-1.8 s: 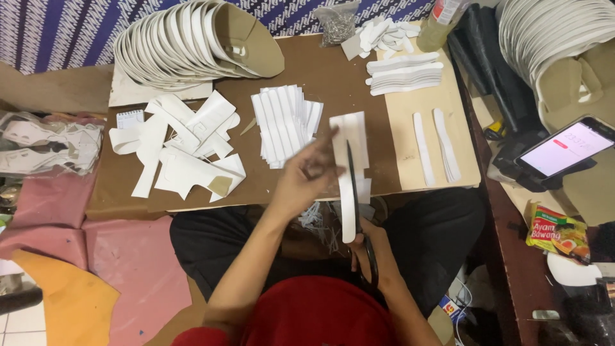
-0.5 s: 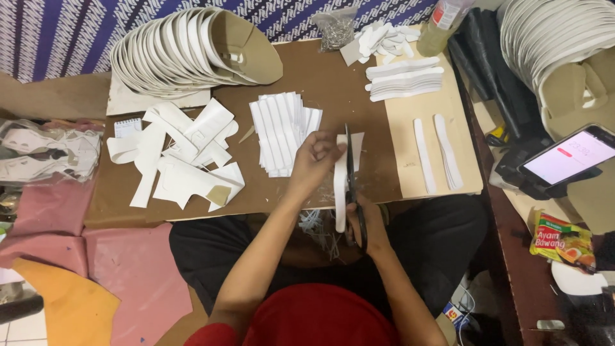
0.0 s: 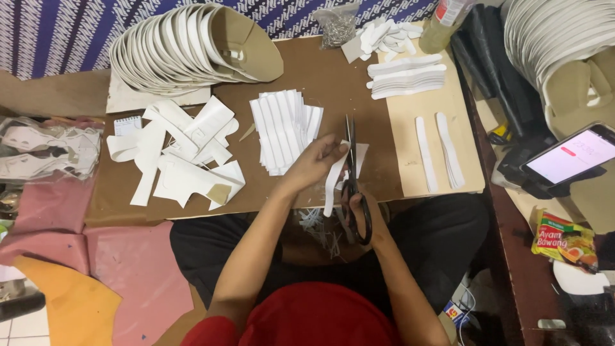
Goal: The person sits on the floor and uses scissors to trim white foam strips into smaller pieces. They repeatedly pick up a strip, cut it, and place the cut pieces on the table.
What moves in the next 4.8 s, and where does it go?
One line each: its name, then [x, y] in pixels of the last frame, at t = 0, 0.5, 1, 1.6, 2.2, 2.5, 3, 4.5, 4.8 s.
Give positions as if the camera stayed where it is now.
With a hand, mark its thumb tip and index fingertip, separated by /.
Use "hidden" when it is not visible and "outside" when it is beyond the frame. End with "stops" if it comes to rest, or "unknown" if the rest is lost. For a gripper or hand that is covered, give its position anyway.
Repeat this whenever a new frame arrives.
large black scissors: [353, 183] [356, 176] [357, 175] [367, 174] [378, 167] [381, 156] [388, 157] stops
narrow rounded white foam strip: [332, 177] [325, 177] [319, 173] [315, 160] [318, 147] [331, 145] [321, 163] [330, 147] [331, 142]
left hand: [344, 146]/[346, 154] [350, 146]/[351, 154] [346, 149]/[347, 155] [350, 144]/[351, 147] [350, 134]/[352, 138] [335, 144]/[340, 130] [314, 142]/[312, 133] [333, 154]/[322, 130] [337, 151]/[323, 123]
right hand: [357, 194]/[342, 205] [361, 194]/[341, 195] [365, 193]/[348, 206] [362, 186]/[368, 201] [369, 171]/[379, 187] [376, 171]/[387, 173] [383, 173]/[400, 167] [352, 197]/[354, 181] [356, 196]/[356, 181]

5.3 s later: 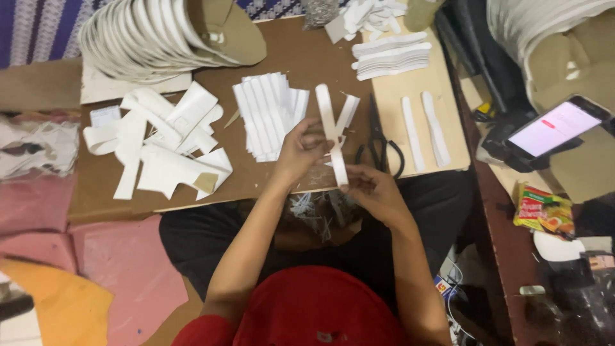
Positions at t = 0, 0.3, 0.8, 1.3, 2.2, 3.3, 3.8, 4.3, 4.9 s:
large black scissors: [377, 139] [377, 139] [377, 139] [377, 139] [376, 136] [376, 152] [376, 166] [360, 184] [333, 215]
narrow rounded white foam strip: [332, 135] [362, 159] [430, 130] [432, 116] [432, 129] stops
wide square-ended white foam strip: [344, 123] [344, 123] [344, 123] [344, 123] [342, 122] [325, 206] [318, 211] [294, 212] [300, 205]
left hand: [335, 142]/[325, 117] [364, 165]/[360, 149] [329, 144]/[330, 136] [327, 141]/[329, 136] [344, 127]/[336, 134] [333, 187]/[331, 187] [322, 167]/[321, 167] [312, 180]/[307, 152] [320, 183]/[310, 149]
right hand: [339, 187]/[344, 167] [360, 164]/[364, 156] [433, 134]/[434, 128] [413, 130]/[415, 126] [374, 158]/[389, 147] [340, 176]/[360, 172] [334, 190]/[355, 179] [348, 202]/[362, 176] [324, 243]/[311, 202]

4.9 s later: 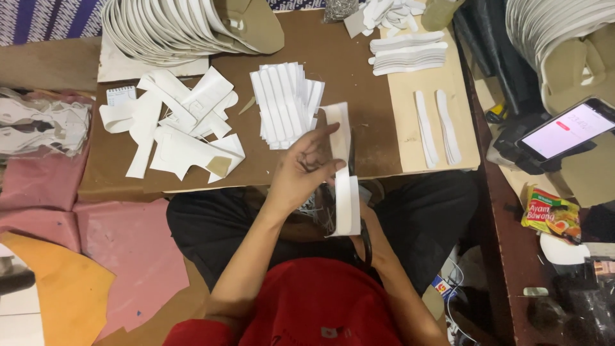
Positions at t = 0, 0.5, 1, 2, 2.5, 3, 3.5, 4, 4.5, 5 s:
large black scissors: [355, 197] [392, 172] [433, 146] [350, 203] [352, 204] [357, 200] [357, 198] [356, 201] [355, 208] [352, 207]
wide square-ended white foam strip: [343, 170] [333, 157] [359, 176] [330, 125] [330, 119] [329, 122] [325, 122] [326, 121] stops
left hand: [340, 167]/[333, 134] [330, 153]/[290, 110] [340, 211]/[353, 185] [339, 167]/[331, 132] [341, 164]/[332, 129] [347, 168]/[332, 135] [349, 165]/[332, 134] [347, 168]/[331, 136] [346, 168]/[342, 129] [339, 159]/[332, 113]
right hand: [344, 225]/[328, 187] [343, 202]/[355, 194] [393, 151]/[403, 151] [349, 230]/[332, 215] [337, 227]/[330, 212] [352, 232]/[333, 204] [357, 232]/[340, 195] [350, 244]/[331, 211] [361, 247]/[339, 235] [337, 227]/[343, 240]

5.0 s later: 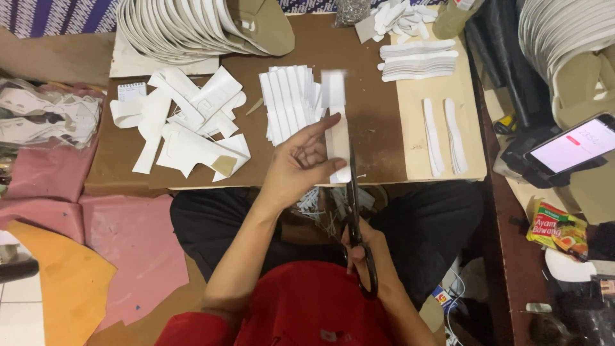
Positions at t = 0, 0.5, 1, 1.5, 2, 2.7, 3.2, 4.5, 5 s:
large black scissors: [355, 213] [356, 212] [357, 212] [359, 209] [386, 187] [361, 209] stops
wide square-ended white foam strip: [336, 125] [339, 128] [340, 130] [341, 129] [347, 148] [343, 180] [346, 184] [346, 203] [345, 205]
left hand: [344, 166]/[339, 119] [348, 173]/[341, 125] [349, 176]/[342, 126] [352, 179]/[345, 128] [354, 191]/[343, 137] [345, 180]/[343, 140] [349, 185]/[346, 142] stops
right hand: [339, 232]/[345, 246] [359, 250]/[343, 244] [351, 242]/[349, 244] [351, 236]/[350, 244] [349, 206]/[361, 208] [348, 223]/[343, 201] [369, 246]/[339, 198] [359, 240]/[335, 216] [354, 240]/[338, 221]

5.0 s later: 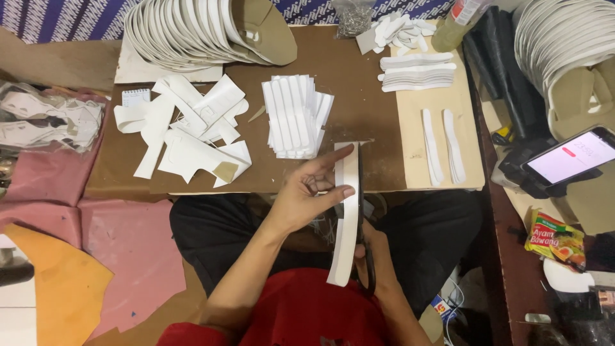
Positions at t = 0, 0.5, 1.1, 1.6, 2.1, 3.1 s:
wide square-ended white foam strip: [347, 213] [320, 185] [320, 190] [318, 189] [317, 185] [332, 151]
left hand: [352, 192]/[349, 151] [333, 161]/[324, 139] [350, 184]/[348, 182] [346, 186]/[348, 184] [347, 188]/[332, 200] [351, 179]/[339, 149]
right hand: [355, 248]/[338, 229] [347, 237]/[346, 242] [363, 248]/[338, 226] [358, 247]/[341, 243] [365, 252]/[340, 225] [383, 242]/[338, 254]

